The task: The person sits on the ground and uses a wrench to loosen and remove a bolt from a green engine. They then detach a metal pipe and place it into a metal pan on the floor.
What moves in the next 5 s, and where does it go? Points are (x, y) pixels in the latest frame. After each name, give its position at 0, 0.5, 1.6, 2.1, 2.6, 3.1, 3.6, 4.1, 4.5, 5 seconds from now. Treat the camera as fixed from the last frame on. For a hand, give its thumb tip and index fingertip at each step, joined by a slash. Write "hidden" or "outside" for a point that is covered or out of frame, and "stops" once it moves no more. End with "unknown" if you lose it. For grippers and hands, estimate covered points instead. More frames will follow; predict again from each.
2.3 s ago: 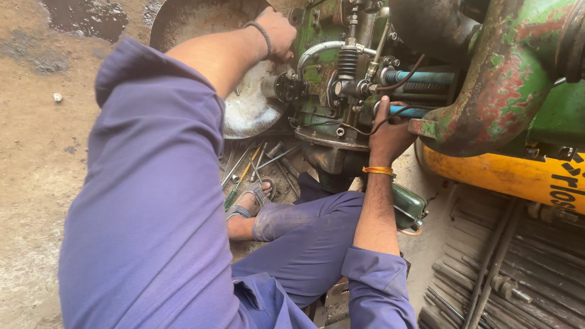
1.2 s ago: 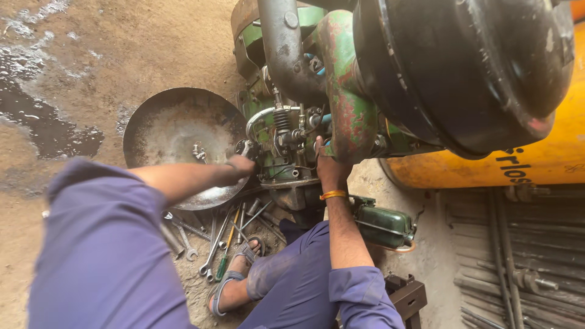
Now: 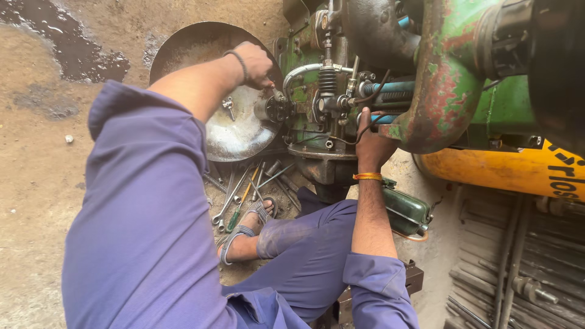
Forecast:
small open-ended steel wrench: (271, 89) hidden hidden hidden (290, 115) (289, 139) (271, 94) (277, 101) (280, 107) (285, 113)
left hand: (274, 89)/(255, 76) (276, 82)/(277, 74) (284, 81)/(283, 70) (289, 88)/(287, 74) (303, 150)/(298, 147) (280, 145)/(276, 137) (273, 97)/(268, 91) (281, 93)/(278, 84) (285, 95)/(276, 89) (307, 133)/(300, 139)
right hand: (365, 111)/(370, 116) (362, 112)/(372, 118) (374, 107)/(397, 110) (376, 108)/(397, 109) (375, 108)/(389, 112) (375, 109)/(389, 109) (374, 108)/(394, 110) (363, 109)/(383, 106) (365, 118)/(382, 113) (362, 116)/(379, 114)

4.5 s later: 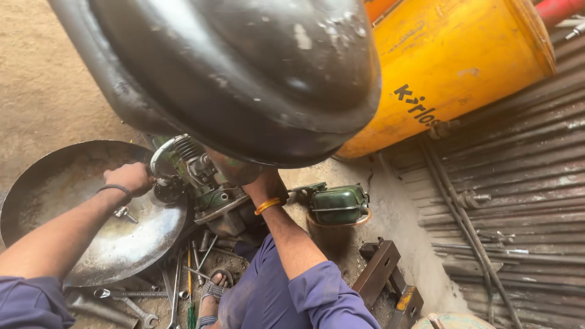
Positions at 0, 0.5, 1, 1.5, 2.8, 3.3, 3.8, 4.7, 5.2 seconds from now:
small open-ended steel wrench: (166, 189) (175, 191) (139, 181) (152, 180) hidden (179, 189) (148, 180) (154, 180) (157, 180)
left hand: (160, 178)/(150, 177) (206, 195)/(204, 205) (139, 179)/(123, 183) (156, 181)/(145, 177) (152, 154)/(141, 170) (210, 200)/(206, 208) (147, 175)/(134, 180) (157, 158)/(145, 159) (151, 171)/(140, 172)

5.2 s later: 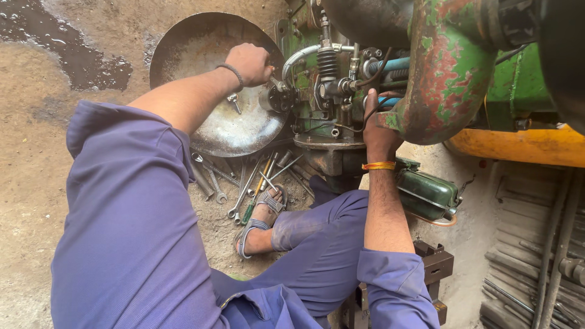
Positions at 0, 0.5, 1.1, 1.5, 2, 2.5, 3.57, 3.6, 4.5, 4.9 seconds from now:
small open-ended steel wrench: (274, 82) (276, 91) (279, 125) (225, 88) (236, 93) hidden (268, 82) (269, 82) (271, 82) hidden
left hand: (274, 70)/(262, 66) (274, 98)/(265, 102) (292, 121)/(283, 127) (236, 117)/(239, 109) (244, 100)/(243, 91) (243, 89)/(240, 84) (277, 89)/(271, 97) (275, 90)/(271, 97) (266, 78)/(264, 70) (283, 78)/(280, 61)
right hand: (372, 92)/(381, 99) (372, 92)/(378, 99) (371, 90)/(382, 97) (374, 90)/(383, 95) (371, 89)/(389, 91) (366, 92)/(405, 87) (368, 88)/(383, 91) (369, 89)/(381, 94) (370, 89)/(383, 93) (372, 85)/(392, 87)

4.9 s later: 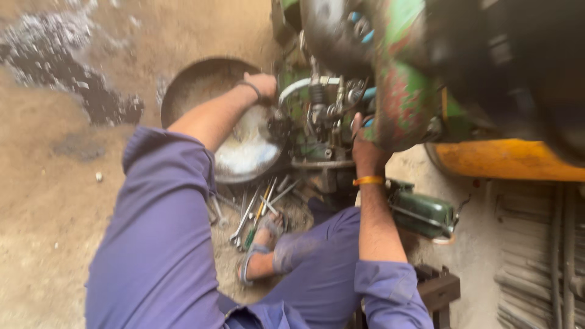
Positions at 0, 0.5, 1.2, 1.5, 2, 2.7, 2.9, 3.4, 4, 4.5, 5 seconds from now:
small open-ended steel wrench: hidden hidden (282, 125) (279, 136) (266, 110) (275, 107) (270, 119) (232, 150) (234, 135) stops
left hand: (280, 109)/(277, 95) (284, 104)/(282, 93) (281, 156)/(281, 153) (283, 151)/(274, 153) (268, 105)/(256, 101) (276, 102)/(267, 94) (261, 116)/(260, 120) (222, 157)/(221, 158) (257, 125)/(256, 123) (293, 96)/(289, 107) (291, 86)/(278, 84)
right hand: (358, 112)/(376, 112) (353, 114)/(374, 110) (348, 121)/(367, 124) (350, 122)/(384, 116) (358, 115)/(381, 112) (362, 116)/(371, 119) (361, 116)/(373, 118) (361, 115)/(374, 118) (356, 113)/(379, 105) (349, 123)/(369, 120) (348, 124)/(371, 119)

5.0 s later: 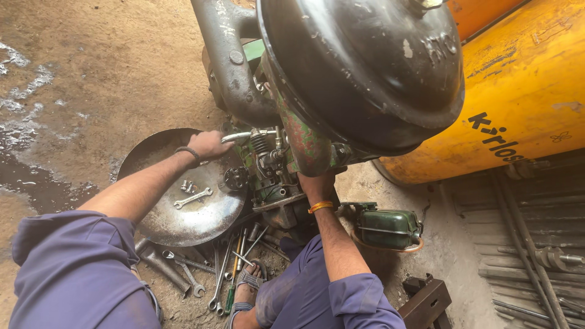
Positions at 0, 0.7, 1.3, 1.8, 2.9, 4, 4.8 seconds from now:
curved silver pipe with fittings: (235, 136) (236, 146) (238, 145) (241, 157) (250, 146) (253, 129) (245, 138)
left hand: (238, 143)/(226, 143) (247, 144)/(240, 146) (245, 142)/(242, 147) (243, 153)/(234, 165) (252, 137)/(248, 128) (253, 122)/(246, 135) (244, 85)/(247, 91)

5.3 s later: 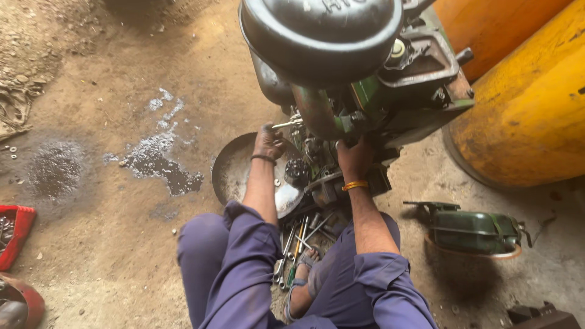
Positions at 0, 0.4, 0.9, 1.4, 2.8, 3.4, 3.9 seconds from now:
curved silver pipe with fittings: (283, 125) (285, 129) (298, 131) hidden (201, 78) (214, 125) (262, 162)
left hand: (274, 110)/(276, 119) (274, 118)/(281, 128) (305, 126)/(300, 116) (306, 125)/(302, 116) (197, 53)/(197, 73) (221, 112)/(218, 130) (252, 164)/(249, 165)
right hand: (341, 137)/(353, 129) (321, 138)/(338, 138) (316, 129)/(323, 128) (316, 131)/(321, 127) (310, 133)/(318, 129) (324, 142)/(335, 140) (301, 161)/(297, 151)

